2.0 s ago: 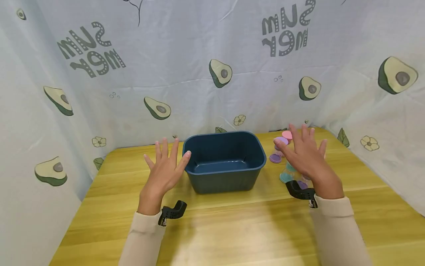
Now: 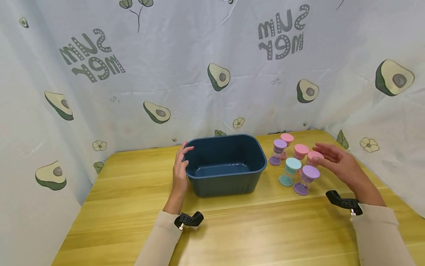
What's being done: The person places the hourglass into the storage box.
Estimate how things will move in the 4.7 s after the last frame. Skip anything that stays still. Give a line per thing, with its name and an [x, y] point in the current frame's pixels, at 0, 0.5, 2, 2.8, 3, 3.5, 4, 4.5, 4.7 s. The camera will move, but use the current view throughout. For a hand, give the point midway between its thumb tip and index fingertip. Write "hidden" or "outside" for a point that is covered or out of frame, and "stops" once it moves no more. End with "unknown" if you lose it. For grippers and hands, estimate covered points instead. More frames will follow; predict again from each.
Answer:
pink hourglass: [311, 164] [311, 164] [315, 162] [332, 153] [337, 150] [335, 140] [311, 131] [289, 127] [278, 128]
right hand: [326, 152] [324, 156] [327, 157] [345, 146] [350, 143] [348, 133] [322, 122] [300, 119] [287, 120]

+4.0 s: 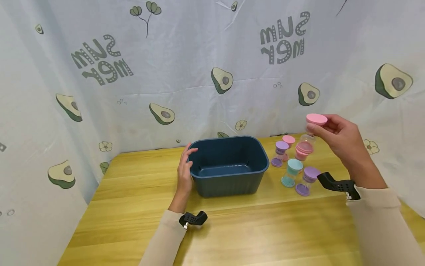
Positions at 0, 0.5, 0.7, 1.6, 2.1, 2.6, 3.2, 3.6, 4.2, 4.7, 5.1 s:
pink hourglass: [311, 133] [290, 129] [279, 130] [241, 143] [226, 150] [212, 156] [210, 161] [211, 164] [210, 166] stops
right hand: [321, 125] [300, 121] [288, 122] [247, 136] [231, 143] [217, 149] [215, 156] [216, 159] [214, 164] [214, 167] [214, 168]

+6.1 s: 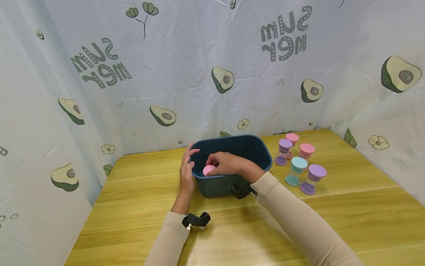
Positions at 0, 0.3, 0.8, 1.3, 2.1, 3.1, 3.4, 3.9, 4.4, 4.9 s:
right hand: [215, 172] [214, 172] [215, 163] [233, 156] [262, 153] [308, 131] [315, 134] [315, 141] [316, 146] [315, 150]

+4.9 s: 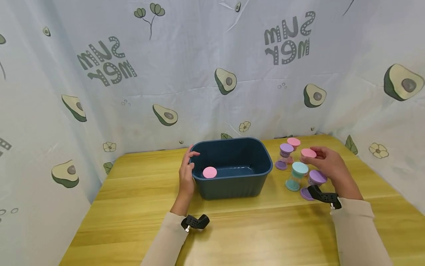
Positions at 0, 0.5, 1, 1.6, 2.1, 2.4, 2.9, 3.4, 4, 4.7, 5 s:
pink hourglass: [305, 160] [305, 160] [305, 161] [308, 154] [315, 144] [316, 142] [305, 139] [293, 139] [268, 143] [245, 146] [238, 150]
right hand: [316, 153] [315, 155] [316, 155] [321, 146] [329, 136] [330, 132] [317, 130] [304, 129] [278, 132] [252, 136] [244, 139]

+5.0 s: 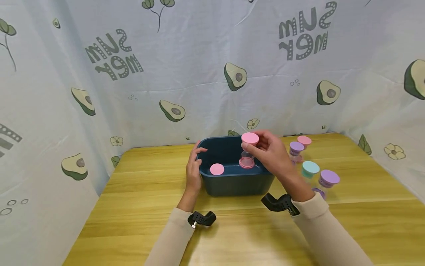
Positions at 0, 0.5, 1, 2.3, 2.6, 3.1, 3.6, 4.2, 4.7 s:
pink hourglass: [248, 151] [240, 157] [234, 163] [235, 166] [235, 168] [236, 170] [236, 171] [237, 171] hidden
right hand: [255, 140] [246, 147] [240, 155] [240, 166] [239, 168] [242, 171] stops

